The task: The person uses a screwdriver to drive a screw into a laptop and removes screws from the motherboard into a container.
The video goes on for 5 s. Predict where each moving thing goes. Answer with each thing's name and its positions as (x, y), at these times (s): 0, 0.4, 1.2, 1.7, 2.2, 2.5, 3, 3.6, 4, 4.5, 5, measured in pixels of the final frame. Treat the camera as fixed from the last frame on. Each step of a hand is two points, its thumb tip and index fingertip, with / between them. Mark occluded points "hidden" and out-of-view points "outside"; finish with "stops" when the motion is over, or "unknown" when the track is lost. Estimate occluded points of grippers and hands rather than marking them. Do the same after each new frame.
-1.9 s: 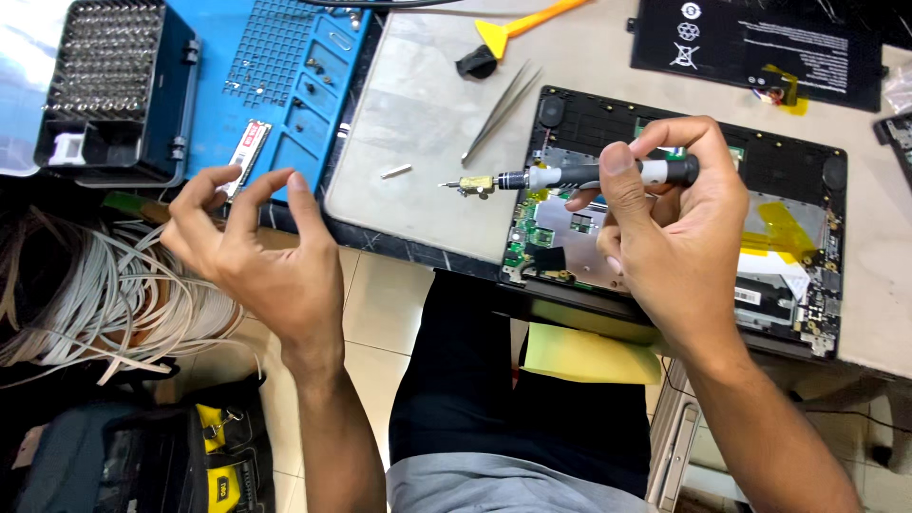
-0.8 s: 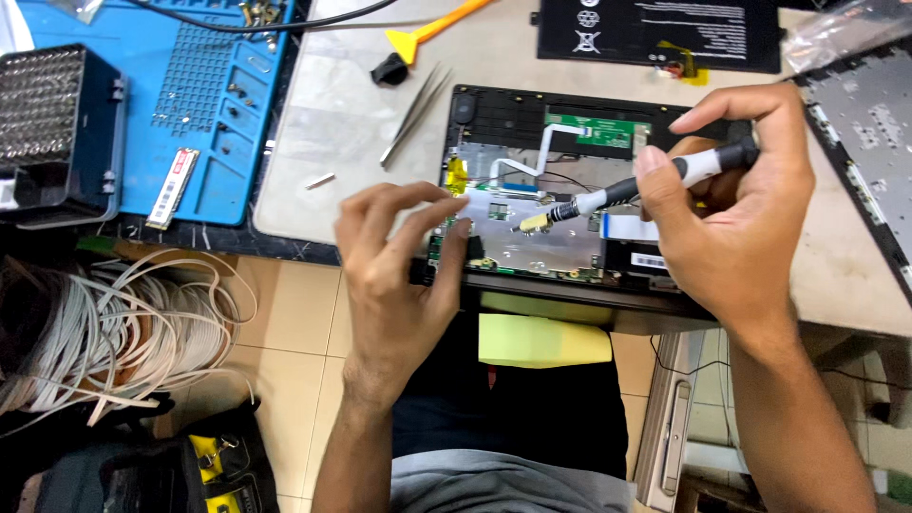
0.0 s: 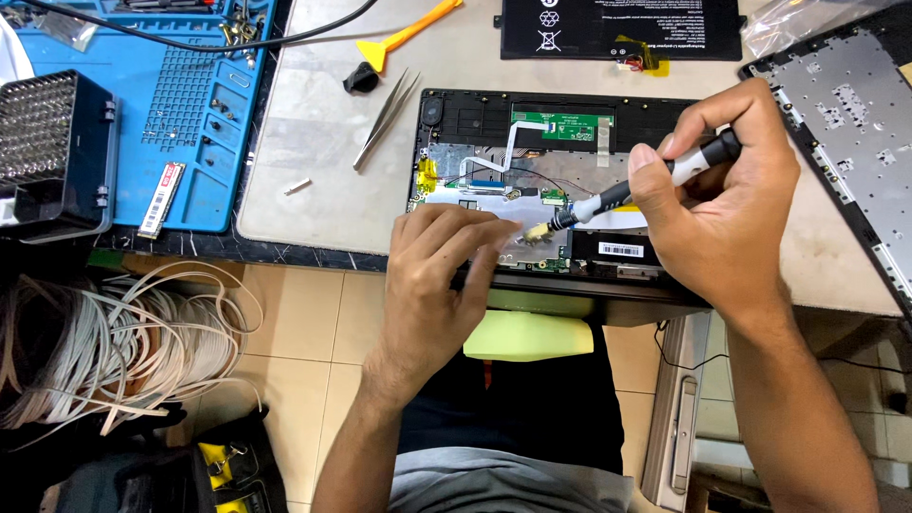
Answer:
black and white precision screwdriver: (621, 194) (602, 207) (565, 219) (563, 231) (558, 225) (565, 222) (561, 223) (525, 240) (521, 243) (543, 221) (529, 226)
left hand: (496, 236)/(515, 227) (465, 236)/(492, 220) (455, 234)/(485, 219) (456, 234)/(487, 220) (453, 235)/(485, 221) (452, 236)/(485, 221) (451, 233)/(484, 222) (508, 277)/(495, 223) (516, 282)/(496, 221) stops
right hand: (639, 145)/(681, 147) (610, 163)/(651, 162) (578, 178)/(615, 171) (578, 196)/(604, 187) (568, 187)/(600, 181) (578, 184)/(609, 180) (573, 186)/(603, 178) (526, 215)/(520, 178) (510, 221)/(543, 215) (567, 230)/(515, 184) (508, 206)/(526, 191)

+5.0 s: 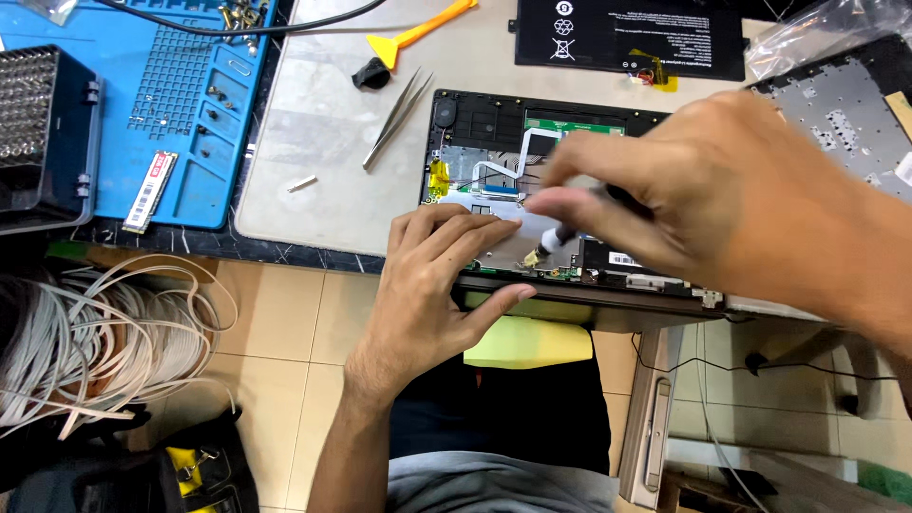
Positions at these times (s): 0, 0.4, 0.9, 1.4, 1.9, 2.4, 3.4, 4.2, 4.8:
black and white precision screwdriver: (563, 232) (561, 235) (589, 222) (572, 225) (572, 221) (578, 222) (571, 232) (615, 218) (613, 212)
left hand: (536, 290)/(516, 225) (536, 291)/(515, 226) (536, 291)/(517, 224) (534, 290)/(515, 221) (532, 289)/(514, 223) (533, 289)/(516, 222) (519, 290)/(502, 218) (546, 291)/(512, 189) (547, 292)/(514, 193)
right hand: (545, 211)/(559, 196) (571, 235)/(544, 186) (537, 257)/(564, 193) (589, 267)/(552, 189) (623, 275)/(559, 188) (636, 266)/(570, 201) (585, 218)/(578, 181) (598, 227)/(592, 191) (628, 232)/(624, 185)

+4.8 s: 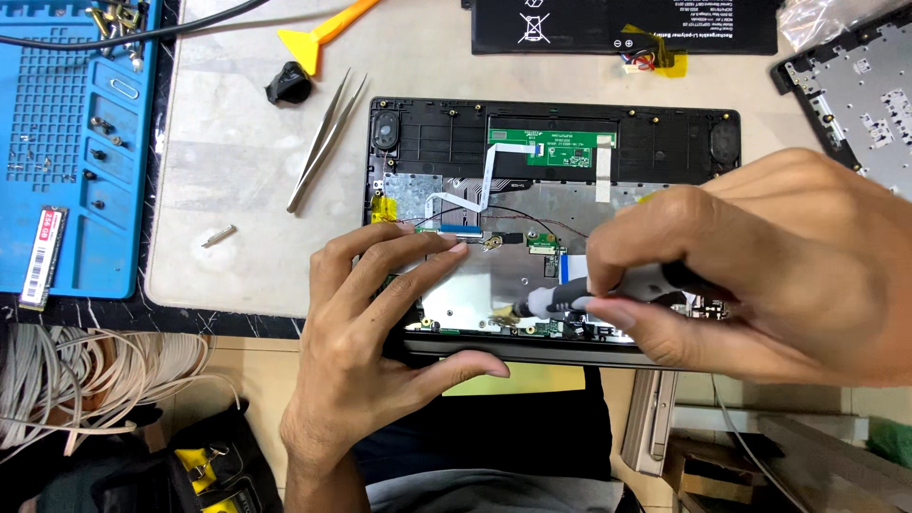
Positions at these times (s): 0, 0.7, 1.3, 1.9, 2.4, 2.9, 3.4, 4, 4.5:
black and white precision screwdriver: (584, 292) (587, 297) (579, 313) (561, 365) (503, 365) (503, 340) (523, 351) hidden hidden
left hand: (511, 369)/(462, 252) (510, 368)/(465, 258) (512, 370)/(466, 260) (510, 371)/(472, 279) (492, 371)/(475, 291) (541, 334)/(526, 323) (551, 347)/(521, 349) (537, 368)/(524, 336) (530, 371)/(554, 379)
right hand: (604, 317)/(597, 258) (613, 315)/(612, 271) (607, 326)/(598, 282) (568, 357)/(536, 352) (496, 335)/(470, 291) (485, 283)/(436, 203) (536, 289)/(462, 202) (491, 302)/(412, 209) (507, 318)/(430, 217)

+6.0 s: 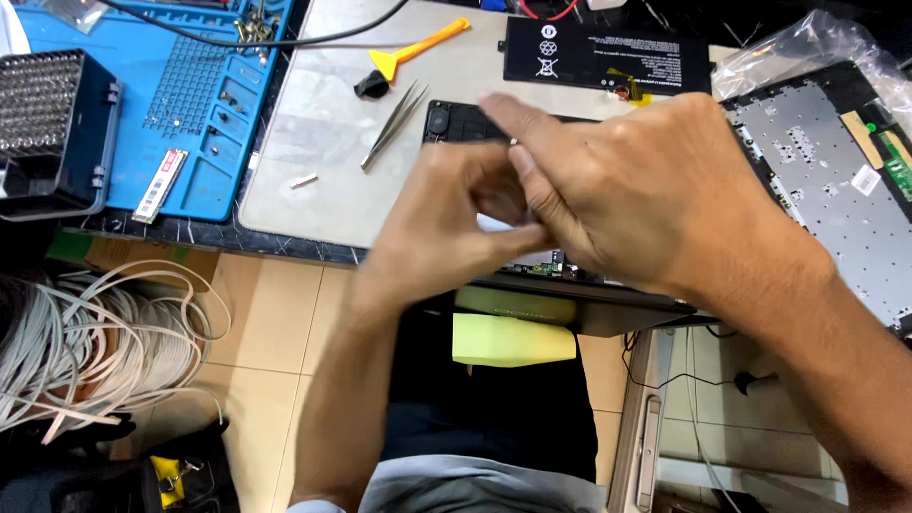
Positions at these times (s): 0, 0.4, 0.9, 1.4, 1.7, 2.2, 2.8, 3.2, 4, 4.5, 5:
black and white precision screwdriver: hidden (513, 203) (528, 185) (563, 201) (622, 155) (634, 130) (597, 140) (543, 147) (607, 164) (636, 166) (649, 181)
left hand: (553, 228)/(534, 216) (531, 196)/(513, 183) (552, 214)/(573, 200) (483, 232)/(443, 215) (458, 207)/(451, 205) (481, 210)/(480, 193) (416, 194)/(417, 195) (218, 188)/(220, 185) (468, 203)/(469, 184) (546, 209)/(550, 195) (523, 221)/(542, 200)
right hand: (528, 160)/(496, 93) (527, 154)/(491, 88) (541, 146)/(509, 82) (526, 209)/(521, 127) (600, 129)/(627, 83) (622, 90)/(671, 62) (588, 98)/(634, 79) (526, 116)/(571, 93) (598, 135)/(633, 119) (633, 144)/(690, 121) (651, 143)/(697, 126)

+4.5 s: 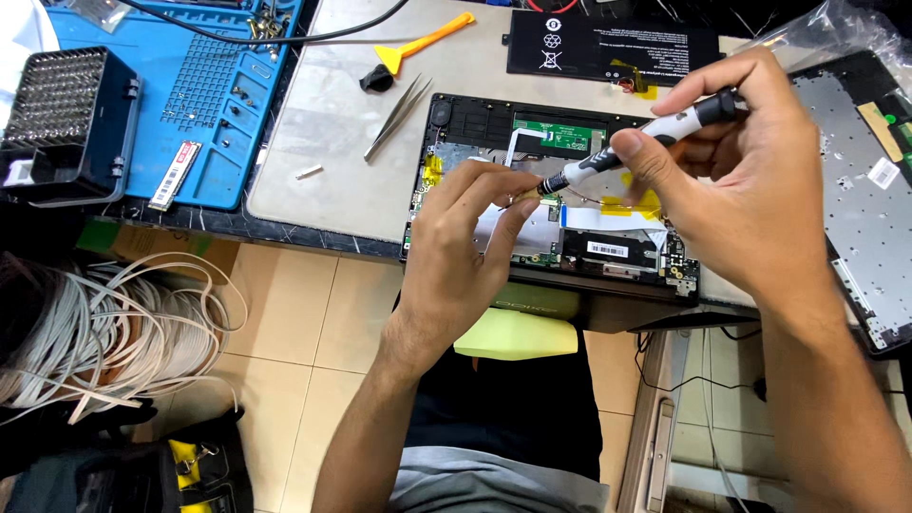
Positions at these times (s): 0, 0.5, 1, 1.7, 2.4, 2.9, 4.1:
black and white precision screwdriver: (620, 154) (635, 169) (606, 178) (593, 183) (574, 170) (576, 161) (582, 155)
left hand: (531, 197)/(536, 184) (513, 212)/(532, 191) (512, 220)/(529, 204) (509, 223)/(528, 212) (507, 224)/(530, 210) (510, 227)/(529, 218) (521, 218)/(526, 219)
right hand: (616, 132)/(673, 109) (635, 131)/(680, 113) (603, 144)/(650, 125) (594, 159)/(636, 138) (552, 192)/(566, 176) (550, 167)/(551, 144) (555, 145)/(587, 123)

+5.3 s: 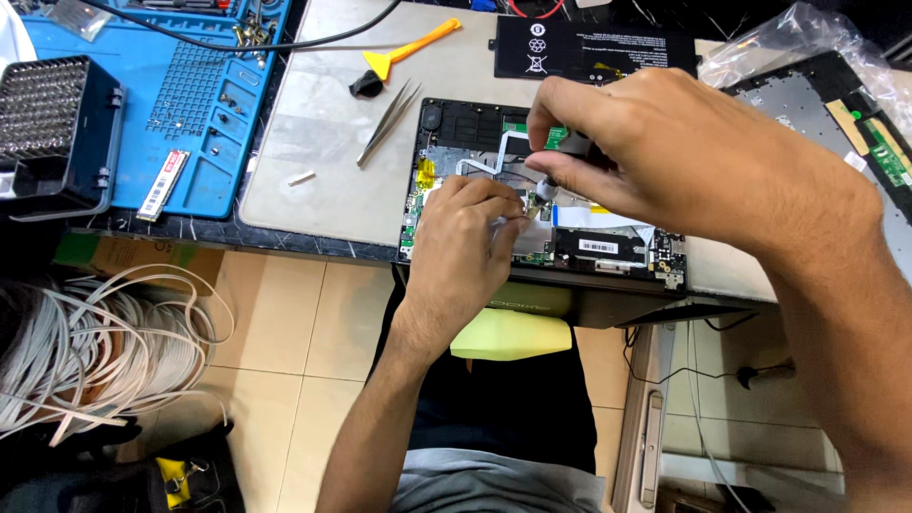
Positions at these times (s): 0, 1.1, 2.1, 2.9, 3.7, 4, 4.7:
black and white precision screwdriver: (559, 168) (562, 178) (623, 165) (622, 164) (598, 173) (596, 175) (587, 160)
left hand: (520, 220)/(523, 215) (575, 192)/(573, 197) (541, 250)/(524, 181) (539, 249)/(525, 181) (539, 250)/(527, 186) stops
right hand: (540, 168)/(548, 138) (559, 137)/(534, 119) (601, 188)/(632, 148) (599, 189)/(628, 151) (597, 193)/(608, 156) (596, 198)/(612, 159) (570, 182)/(584, 142)

